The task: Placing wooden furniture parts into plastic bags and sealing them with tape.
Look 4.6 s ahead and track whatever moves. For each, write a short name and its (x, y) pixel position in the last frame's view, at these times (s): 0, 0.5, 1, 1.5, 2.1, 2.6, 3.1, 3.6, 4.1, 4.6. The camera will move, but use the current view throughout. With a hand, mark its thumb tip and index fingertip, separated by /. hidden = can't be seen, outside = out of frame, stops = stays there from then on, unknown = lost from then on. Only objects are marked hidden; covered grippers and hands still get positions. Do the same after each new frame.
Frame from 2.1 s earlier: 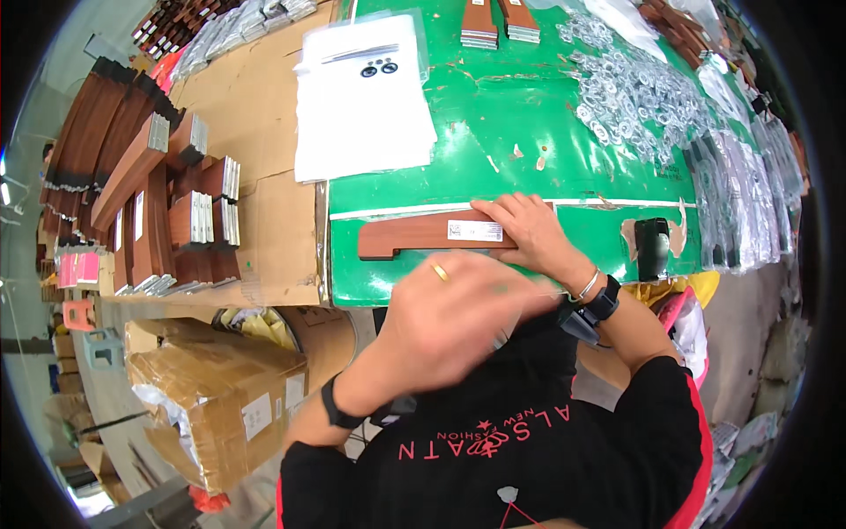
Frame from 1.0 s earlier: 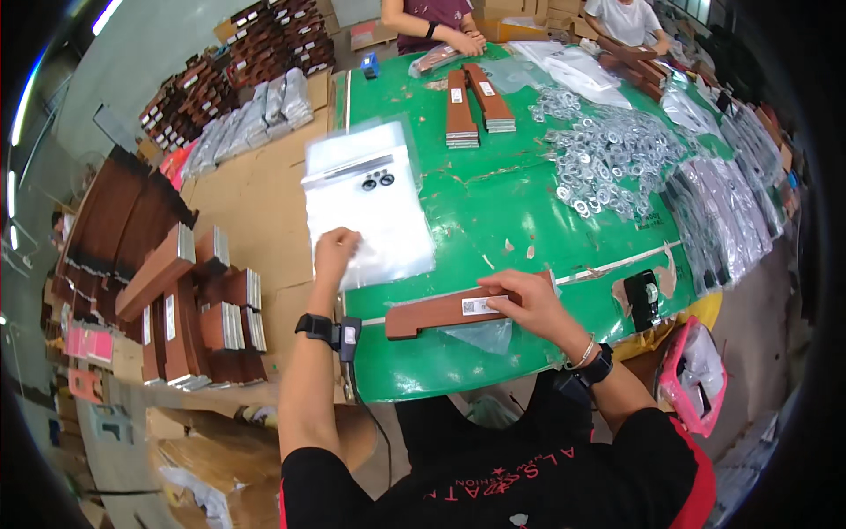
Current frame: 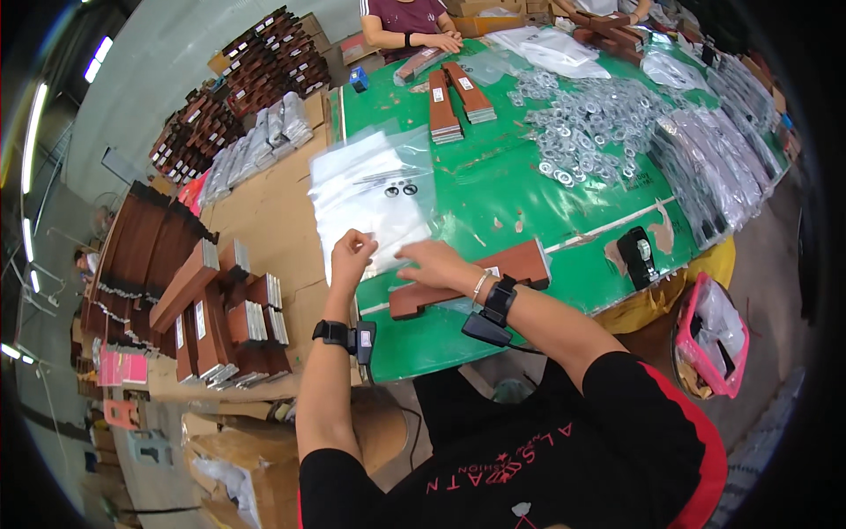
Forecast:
stack of brown wooden furniture parts with a white label: (473, 278) (473, 278) (473, 278) (473, 278) (473, 278) (473, 278) (473, 278) (464, 278) (465, 292) (472, 298)
clear plastic bag with printed warning symbols: (374, 192) (258, 177) (373, 333) (395, 342) (403, 355) (408, 381) (352, 409) (413, 367) (458, 330) (418, 391)
long narrow plastic hardware packet: (473, 307) (473, 307) (473, 307) (473, 307) (473, 307) (473, 307) (473, 307) (468, 286) (478, 295) (455, 290)
left hand: (371, 240)/(365, 244) (238, 244)/(240, 255) (402, 396)/(395, 403) (433, 398)/(423, 393) (429, 398)/(412, 405) (386, 418)/(381, 403) (346, 456)/(345, 437) (434, 393)/(436, 377) (490, 300)/(501, 306) (372, 388)/(379, 376)
right hand: (401, 271)/(399, 252) (402, 281)/(405, 266) (396, 384)/(390, 382) (436, 376)/(421, 377) (454, 382)/(452, 376) (458, 363)/(451, 352) (512, 308)/(493, 306) (485, 271)/(494, 259) (497, 277)/(490, 259) (502, 301)/(470, 274)

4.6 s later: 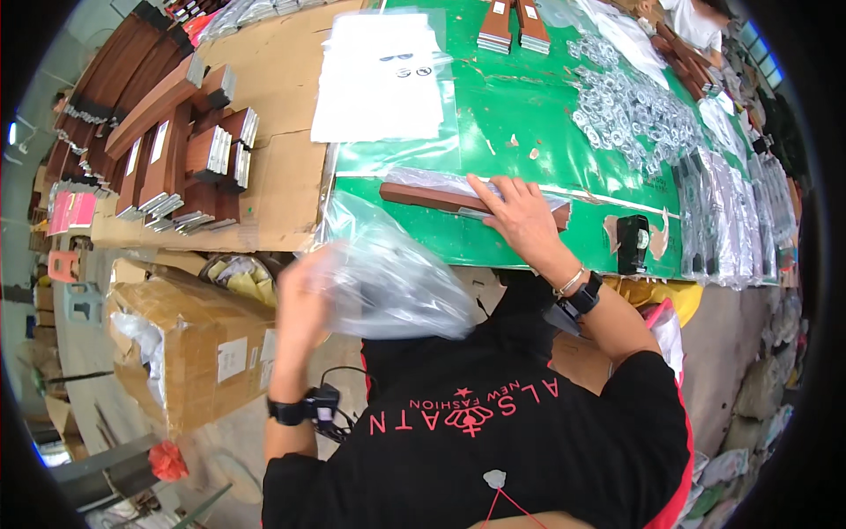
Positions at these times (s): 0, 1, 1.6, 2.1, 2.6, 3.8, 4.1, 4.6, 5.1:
stack of brown wooden furniture parts with a white label: (469, 201) (493, 254) (475, 214) (464, 168) (457, 146) (437, 158) (435, 157) (443, 161) (486, 180)
clear plastic bag with printed warning symbols: (383, 278) (410, 148) (463, 142) (457, 142) (426, 102) (428, 167) (427, 169) (432, 179) (469, 183)
long narrow plastic hardware packet: (456, 185) (483, 251) (467, 218) hidden hidden hidden hidden hidden (470, 194)
left hand: (329, 261)/(340, 250) (392, 216)/(377, 161) (493, 250)/(523, 223) (443, 294)/(484, 230) (440, 138)/(403, 50) (454, 179)/(460, 186) (457, 178)/(467, 191) (367, 219)/(385, 179) (381, 176)/(400, 162)
right hand: (492, 220)/(474, 178) (511, 258)/(484, 237) (487, 236)/(473, 211) (471, 224)/(483, 181) (461, 202)/(480, 156) (522, 237)/(534, 183) (523, 216)/(527, 201) (499, 199)/(507, 199) (581, 201)/(569, 196)

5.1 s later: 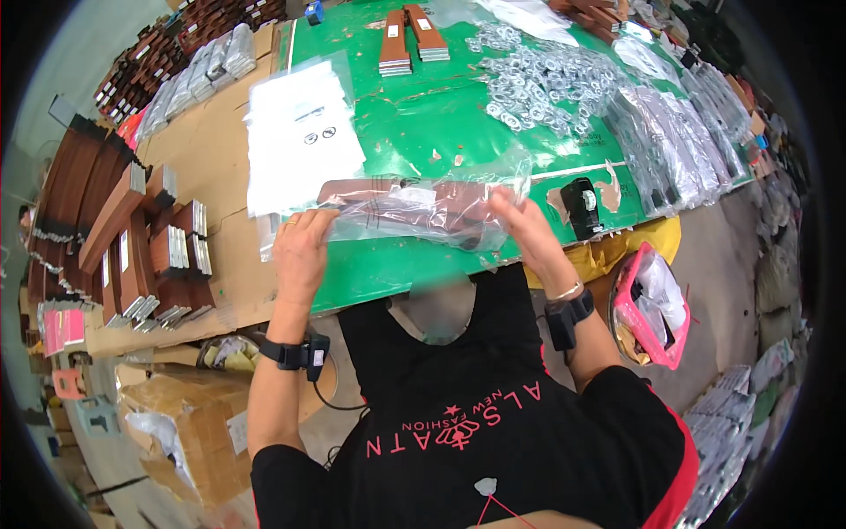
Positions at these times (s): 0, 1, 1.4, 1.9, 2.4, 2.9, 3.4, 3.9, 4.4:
stack of brown wooden furniture parts with a white label: (410, 201) (381, 177) (352, 219) stops
clear plastic bag with printed warning symbols: (397, 209) (385, 192) (396, 230) (371, 248) (385, 245) (392, 237) (392, 241) (398, 230) (432, 213)
long narrow plastic hardware packet: (403, 218) (387, 194) (355, 247) stops
left hand: (318, 230)/(331, 212) (292, 253)/(293, 241) (401, 260)/(400, 230) (443, 262)/(453, 238) (435, 225)/(450, 181) (449, 229)/(458, 183) (441, 237)/(462, 207) (421, 233)/(440, 207) (432, 224)/(444, 196)
right hand: (508, 185)/(498, 185) (501, 166)/(496, 181) (482, 166)/(481, 179) (454, 199)/(445, 197) (496, 167)/(477, 169) (501, 210)/(511, 193) (518, 202)/(511, 199) (495, 219)/(500, 205) (499, 184)/(499, 166)

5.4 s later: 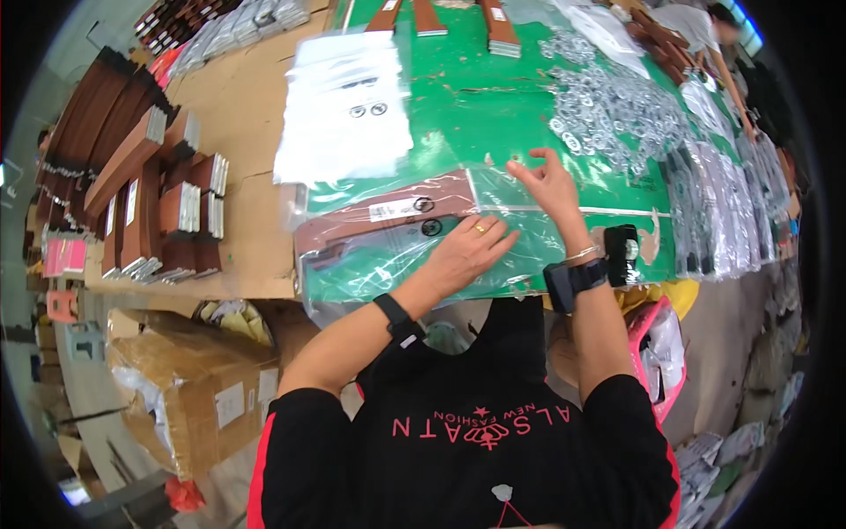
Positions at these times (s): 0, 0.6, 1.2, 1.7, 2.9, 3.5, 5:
clear plastic bag with printed warning symbols: (416, 235) (437, 224) (434, 231) (426, 229) (431, 224) (433, 210) (444, 208)
left hand: (491, 253)/(516, 232) (501, 252)/(535, 233) (445, 219)/(457, 197) (318, 174)/(320, 182) (435, 263)/(463, 250) (436, 265)/(461, 243) (531, 194)/(536, 190)
right hand: (512, 166)/(532, 160) (573, 158)/(576, 150) (490, 216)/(500, 173) (517, 164)/(520, 164) (480, 208)/(465, 144) (523, 155)/(527, 125) (495, 215)/(488, 213)

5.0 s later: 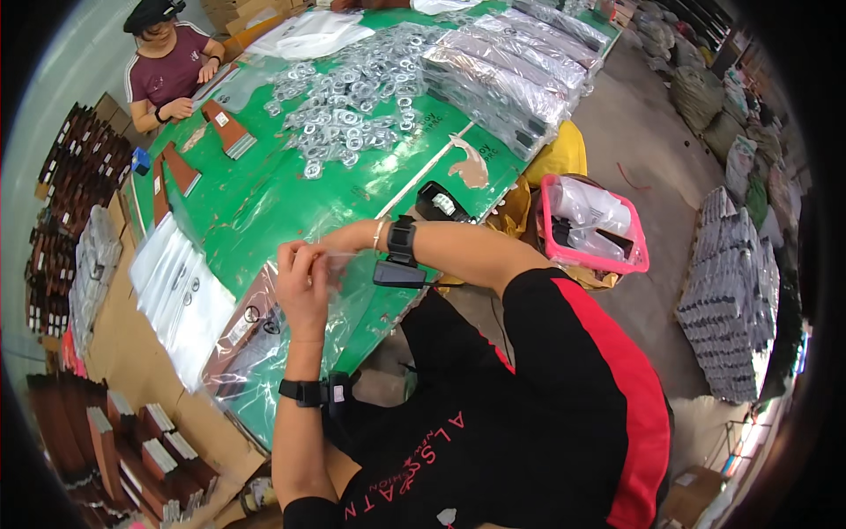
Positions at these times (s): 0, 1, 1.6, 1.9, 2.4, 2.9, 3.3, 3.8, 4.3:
clear plastic bag with printed warning symbols: (284, 324) (301, 318) (315, 326) (305, 322) (295, 332) (305, 331) (305, 324) (296, 321) (279, 333)
small packet of metal washers: (330, 268) (280, 360) stops
left hand: (319, 258)/(318, 253) (333, 323)/(327, 292) (346, 325)/(332, 288) (351, 319)/(334, 285) (342, 314)/(331, 287) (320, 275)/(313, 260) (320, 271)/(316, 257) (295, 269)/(288, 251) (289, 264)/(274, 243)
right hand: (329, 284)/(325, 287) (351, 216)/(348, 216) (314, 268)/(288, 247) (330, 270)/(302, 248) (329, 245)/(307, 233) (333, 206)/(343, 184) (333, 204)/(341, 198) (328, 208)/(335, 205) (275, 245)/(282, 241)

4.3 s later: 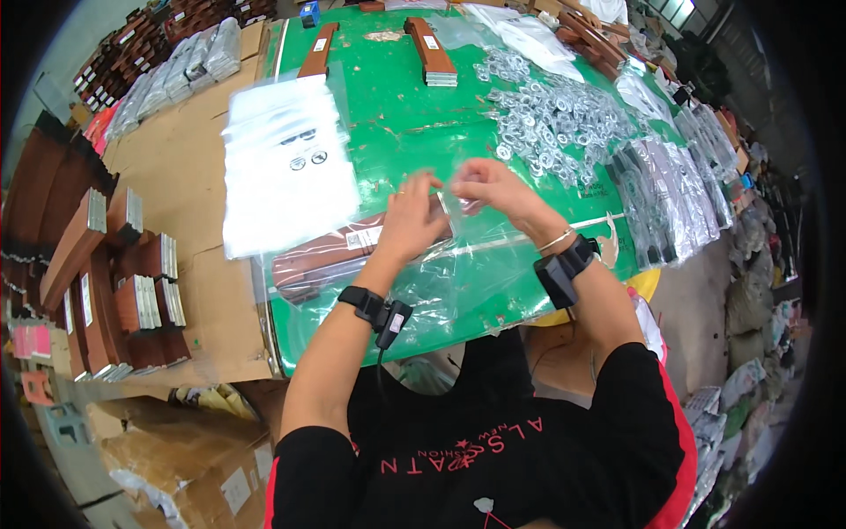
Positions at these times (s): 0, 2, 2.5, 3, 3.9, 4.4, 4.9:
stack of brown wooden furniture parts with a white label: (360, 242) (360, 242) (360, 242) (350, 252) (370, 259) (370, 258) (376, 272)
clear plastic bag with printed warning symbols: (390, 264) (377, 271) (375, 273) (360, 270) (381, 275) (373, 270) (378, 274)
left hand: (438, 211)/(437, 183) (401, 254)/(416, 202) (400, 255)/(415, 207) (398, 262)/(407, 232) (407, 281)/(393, 220) (299, 324)/(300, 317) (392, 282)/(389, 228)
right hand: (452, 187)/(454, 187) (453, 288)/(471, 281) (473, 274)/(458, 251) (445, 261)/(441, 255) (452, 243)/(447, 235) (444, 244)/(445, 237) (453, 261)/(449, 253)

